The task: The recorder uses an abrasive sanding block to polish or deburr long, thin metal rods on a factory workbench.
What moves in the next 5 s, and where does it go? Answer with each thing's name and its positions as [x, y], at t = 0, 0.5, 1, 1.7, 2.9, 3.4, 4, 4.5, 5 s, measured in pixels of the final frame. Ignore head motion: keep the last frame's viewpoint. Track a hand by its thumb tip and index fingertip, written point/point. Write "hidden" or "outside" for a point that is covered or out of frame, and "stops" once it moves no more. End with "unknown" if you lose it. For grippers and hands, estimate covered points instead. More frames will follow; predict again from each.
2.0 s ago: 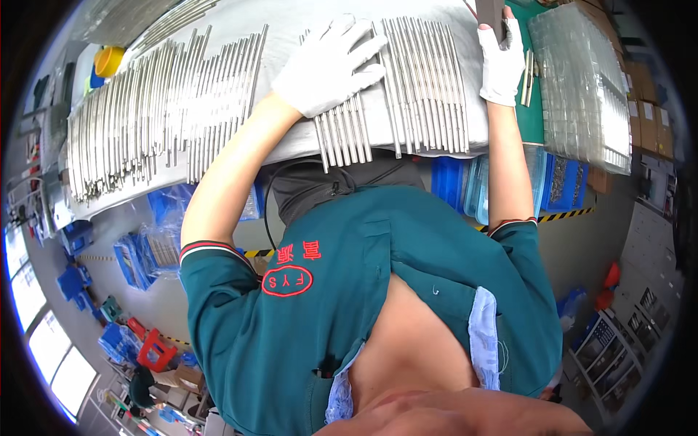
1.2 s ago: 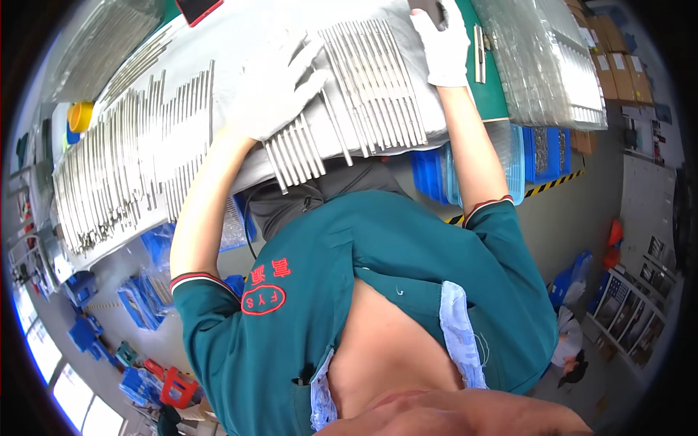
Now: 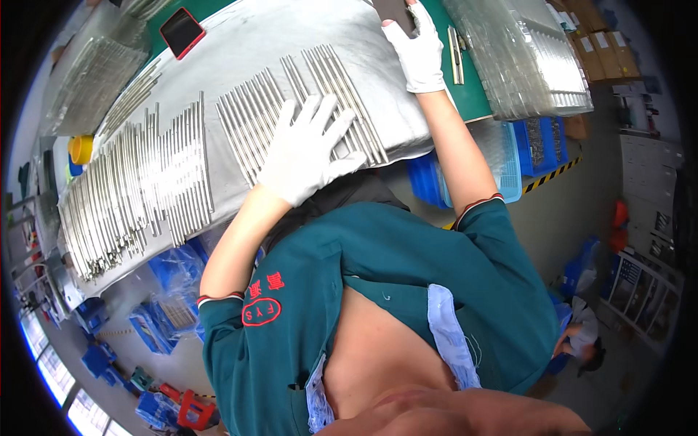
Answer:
gray-brown sanding block: [393, 13] [391, 12] [371, 8] [362, 31] stops
batch of thin metal rods: [302, 118] [297, 121] [300, 118] [294, 130] stops
left hand: [360, 159]/[346, 110] [361, 183]/[353, 130] [372, 177]/[370, 124] [310, 243]/[310, 228] [324, 225]/[320, 218] [326, 220]/[317, 216] [333, 224]/[327, 217] [276, 256]/[278, 236] [255, 162]/[248, 145]
right hand: [382, 25]/[409, 0] [382, 26]/[407, 1] [370, 34]/outside [386, 223]/[375, 210] [375, 219]/[366, 208] [375, 218]/[365, 208] [378, 218]/[366, 207] [420, 223]/[414, 211] [352, 54]/[356, 12]

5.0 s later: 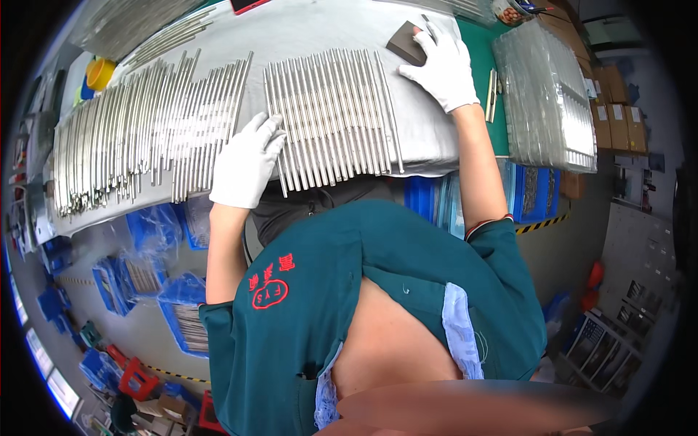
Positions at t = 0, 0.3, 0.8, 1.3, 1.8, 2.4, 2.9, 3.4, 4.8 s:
gray-brown sanding block: [413, 45] [411, 42] [458, 34] [469, 40] [466, 37] [462, 38] stops
batch of thin metal rods: [332, 117] [331, 115] [357, 110] [370, 107] [367, 105] [363, 108] [368, 105] [362, 109] [351, 105]
left hand: [281, 136]/[278, 117] [291, 133]/[284, 117] [322, 124]/[311, 112] [334, 157]/[318, 113] [371, 170]/[367, 116] [348, 192]/[340, 132] [369, 178]/[367, 117] [328, 178]/[316, 123] [388, 168]/[395, 117]
right hand: [400, 64]/[417, 28] [404, 57]/[424, 29] [438, 41]/[466, 30] [457, 39]/[479, 35] [453, 39]/[476, 34] [448, 39]/[471, 31] stops

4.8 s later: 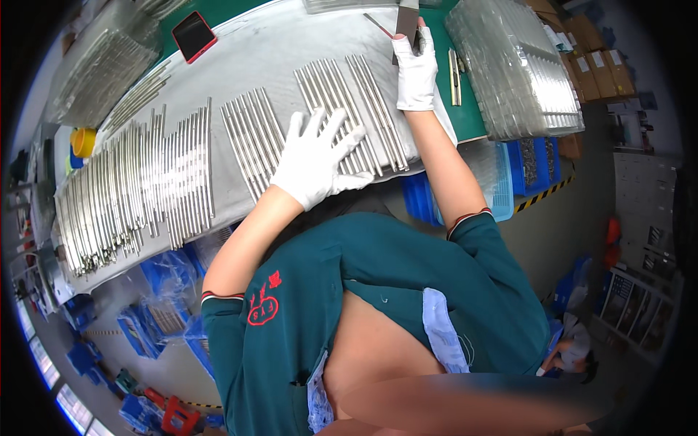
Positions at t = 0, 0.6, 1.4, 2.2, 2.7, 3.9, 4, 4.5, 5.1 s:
gray-brown sanding block: [407, 25] [423, 27] [412, 26] [409, 27] [412, 27] [406, 26] [405, 27] [411, 27] [416, 35]
batch of thin metal rods: [316, 125] [298, 132] [302, 132] [298, 132] [312, 131] [337, 123] [338, 123] [330, 128] [338, 125]
left hand: [366, 179]/[362, 126] [389, 171]/[385, 117] [364, 188]/[355, 130] [347, 194]/[341, 140] [315, 190]/[293, 140] [324, 139]/[302, 94] [326, 132]/[305, 88] [300, 123]/[295, 89] [325, 110]/[315, 77]
right hand: [393, 32]/[415, 18] [410, 30]/[431, 21] [394, 33]/[421, 19] [392, 34]/[417, 18] [399, 34]/[421, 20] [393, 37]/[416, 19] [394, 38]/[416, 20] [401, 36]/[420, 21] [404, 35]/[418, 19]

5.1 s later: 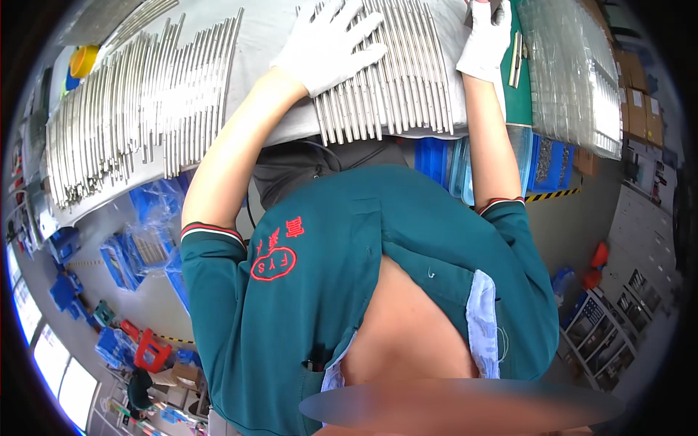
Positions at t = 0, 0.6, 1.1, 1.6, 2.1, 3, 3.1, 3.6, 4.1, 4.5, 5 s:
gray-brown sanding block: [487, 4] [401, 1] [418, 21] [397, 26] [355, 61] [394, 66] [388, 66] [300, 90] [346, 85] [312, 88] [352, 92]
single thin metal rod: hidden hidden hidden [287, 15] [268, 113] [294, 125] [295, 125] [296, 127] [298, 124] [308, 122] [311, 120]
left hand: [375, 48]/[370, 11] [343, 145]/[335, 110] [344, 135]/[348, 110] [306, 36]/[308, 10] [263, 117]/[286, 141] [289, 133]/[310, 151] [291, 132]/[310, 149] [292, 129]/[314, 145] [293, 128]/[317, 146] [305, 131]/[318, 136] [307, 132]/[321, 140]
right hand: outside [403, 20]/outside [406, 46]/outside [400, 54]/[408, 8] [369, 84]/[342, 54] [422, 96]/[400, 52] [415, 99]/[393, 58] [334, 107]/[300, 99] [378, 105]/[340, 96] [349, 102]/[307, 97] [382, 113]/[348, 106]

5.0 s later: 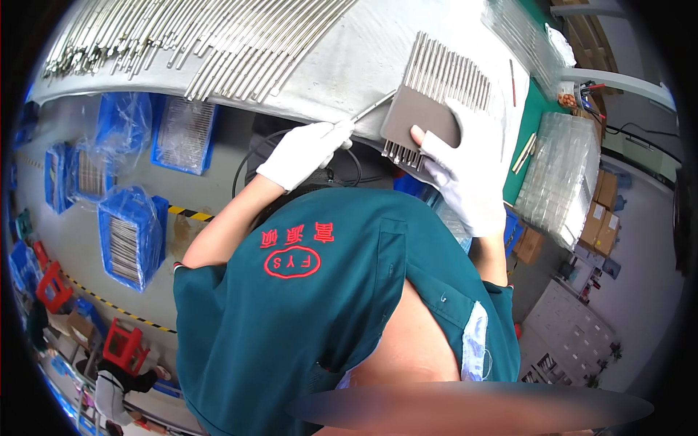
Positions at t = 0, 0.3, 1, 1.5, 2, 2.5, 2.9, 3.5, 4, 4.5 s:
gray-brown sanding block: [420, 120] [383, 85] [452, 116] [367, 80] [388, 91] [384, 89] [378, 74] [402, 98] [376, 71] [400, 95]
single thin metal rod: [350, 121] [354, 122] [346, 121] [347, 121] [349, 126] [350, 126] [349, 121] [339, 129] [345, 122] [337, 127]
left hand: [345, 129]/[345, 143] [344, 144]/[346, 129] [341, 121]/[348, 146] [343, 124]/[347, 145] [350, 127]/[352, 144] [349, 131]/[354, 138] [347, 124]/[352, 146] [333, 119]/[338, 144] [342, 122]/[342, 144] [332, 119]/[339, 142]
right hand: [430, 149]/[413, 129] [402, 122]/[382, 95] [450, 159]/[454, 119] [386, 118]/[366, 92] [409, 126]/[388, 99] [409, 127]/[386, 103] [398, 113]/[378, 86] [416, 127]/[398, 102] [395, 106]/[373, 80] [410, 124]/[393, 99]

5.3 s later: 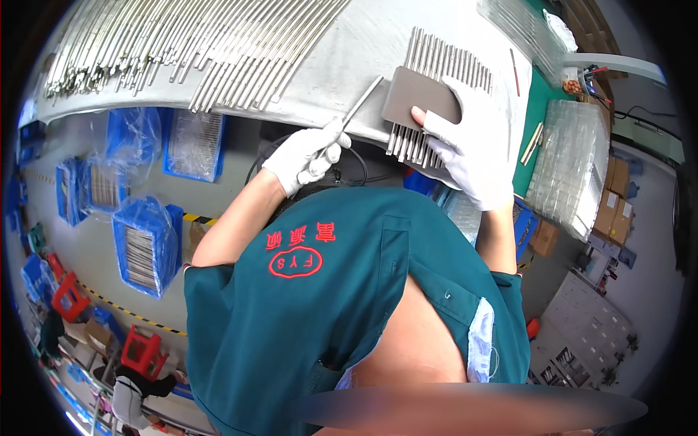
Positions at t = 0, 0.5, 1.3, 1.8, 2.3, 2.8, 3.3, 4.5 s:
gray-brown sanding block: [421, 101] [423, 105] [399, 104] [539, 82] [518, 113] [519, 127] [520, 127] hidden
batch of thin metal rods: [441, 99] [441, 99] [441, 99] [441, 99] [441, 99] [440, 106] [427, 106] [420, 104]
single thin metal rod: [342, 123] [344, 127] [335, 129] [273, 96] [371, 80] [390, 85] hidden hidden
left hand: [335, 122]/[343, 144] [337, 120]/[346, 145] [328, 123]/[345, 140] [276, 105]/[282, 93] [366, 84]/[378, 77] [390, 78]/[400, 63] [427, 78]/[445, 64] [384, 69]/[403, 63]
right hand: [431, 131]/[414, 109] [436, 135]/[419, 109] [419, 130]/[396, 108] [515, 91]/[542, 85] [492, 125]/[526, 115] [489, 135]/[525, 129] [492, 134]/[527, 131] unknown

